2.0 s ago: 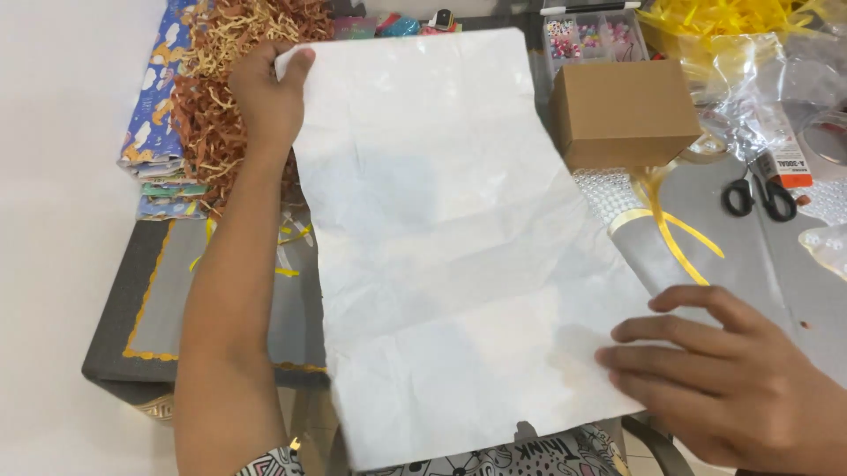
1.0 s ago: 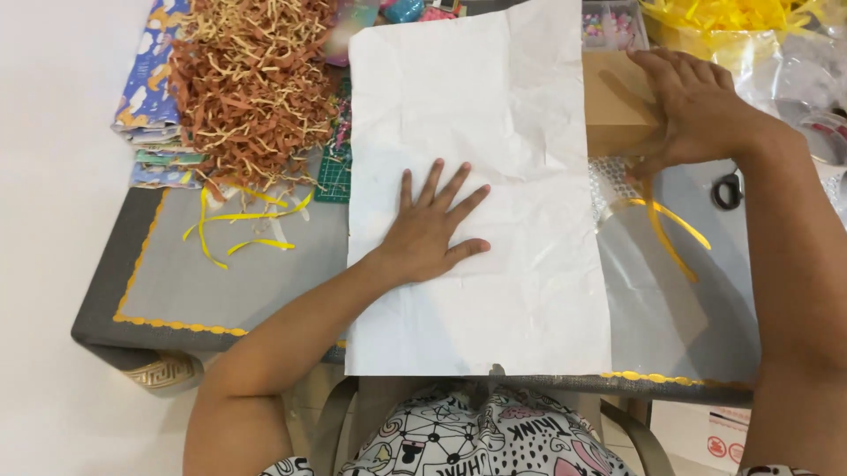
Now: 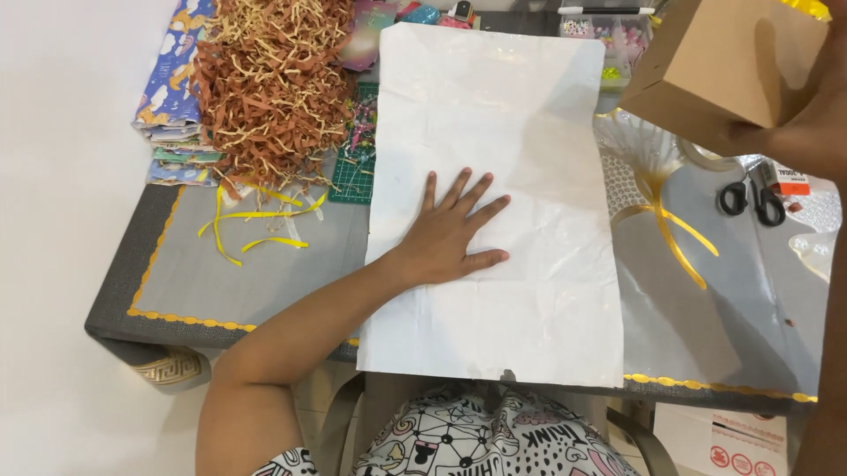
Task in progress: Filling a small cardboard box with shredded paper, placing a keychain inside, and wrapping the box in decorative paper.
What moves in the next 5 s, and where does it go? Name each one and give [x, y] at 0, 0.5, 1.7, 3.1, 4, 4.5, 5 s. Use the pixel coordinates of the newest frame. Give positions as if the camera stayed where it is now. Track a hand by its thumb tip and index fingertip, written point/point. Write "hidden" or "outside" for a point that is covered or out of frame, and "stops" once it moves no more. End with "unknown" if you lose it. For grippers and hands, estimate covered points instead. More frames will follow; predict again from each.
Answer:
bear-print wrapping paper with white back: [492, 205] [492, 205] [492, 205] [506, 241] [517, 161] [509, 154] [515, 163]
small brown cardboard box: [725, 73] [556, 154] [524, 159] [525, 165] hidden hidden hidden
left hand: [506, 255]/[507, 197] [473, 220]/[470, 213] [451, 202]/[470, 176] [444, 232]/[463, 207] [430, 167]/[443, 152] [426, 182]/[402, 129] [520, 121]/[495, 147]
right hand: [723, 119]/outside [584, 214]/[585, 106] [552, 216]/[542, 133] [655, 300]/[607, 248] [627, 181]/[624, 180] [523, 186]/[541, 128] [510, 224]/[516, 157]

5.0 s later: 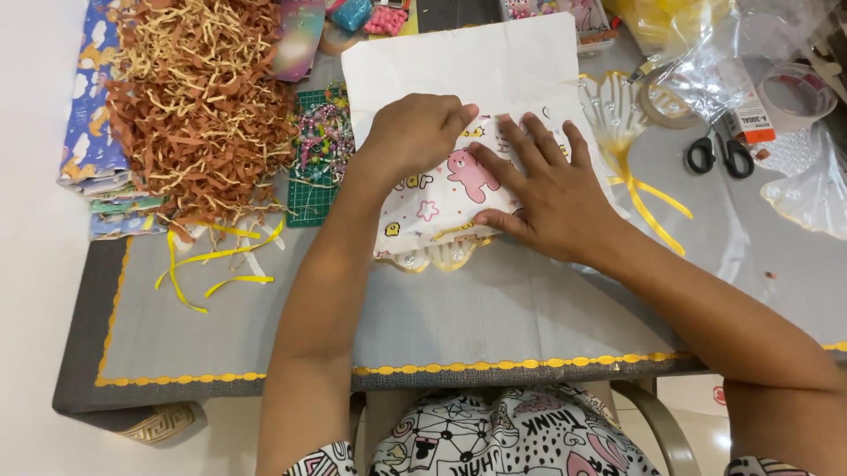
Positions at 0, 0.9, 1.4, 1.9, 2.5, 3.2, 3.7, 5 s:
bear-print wrapping paper with white back: [476, 152] [474, 172] [472, 168] [474, 169] stops
left hand: [473, 108]/[452, 138] [467, 173]/[460, 169] [436, 157]/[451, 162] [437, 166]/[449, 166] [447, 170]/[469, 165] [456, 180]/[475, 170] [445, 153]/[459, 155] [441, 180]/[460, 154]
right hand: [479, 219]/[475, 147] [482, 248]/[472, 184] [484, 245]/[479, 160] [485, 253]/[483, 165] [485, 252]/[481, 159] [495, 256]/[484, 168] [493, 255]/[486, 164] [480, 291]/[480, 196]

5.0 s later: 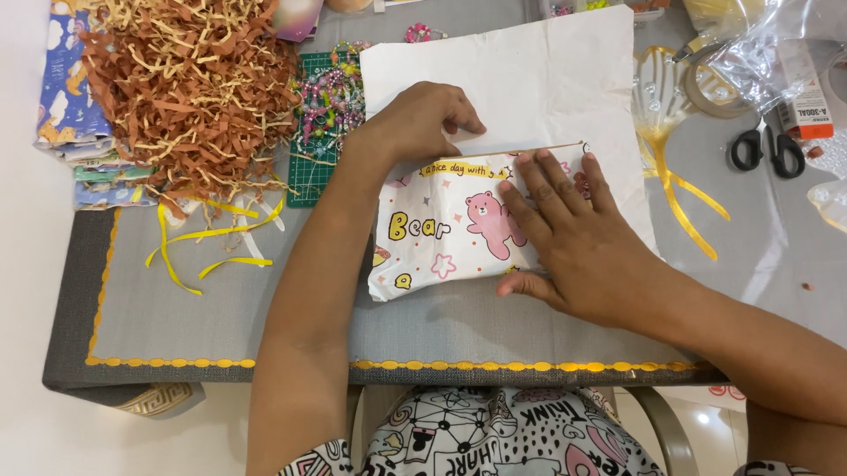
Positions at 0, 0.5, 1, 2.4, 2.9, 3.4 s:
left hand: [457, 161]/[479, 133] [472, 159]/[484, 131] [477, 161]/[485, 127] [477, 179]/[473, 172] [534, 265]/[507, 204] [525, 266]/[528, 211]
right hand: [496, 289]/[502, 185] [497, 276]/[493, 168] [503, 256]/[483, 176] [519, 181]/[499, 174] [524, 185]/[503, 175] [535, 170]/[509, 166]

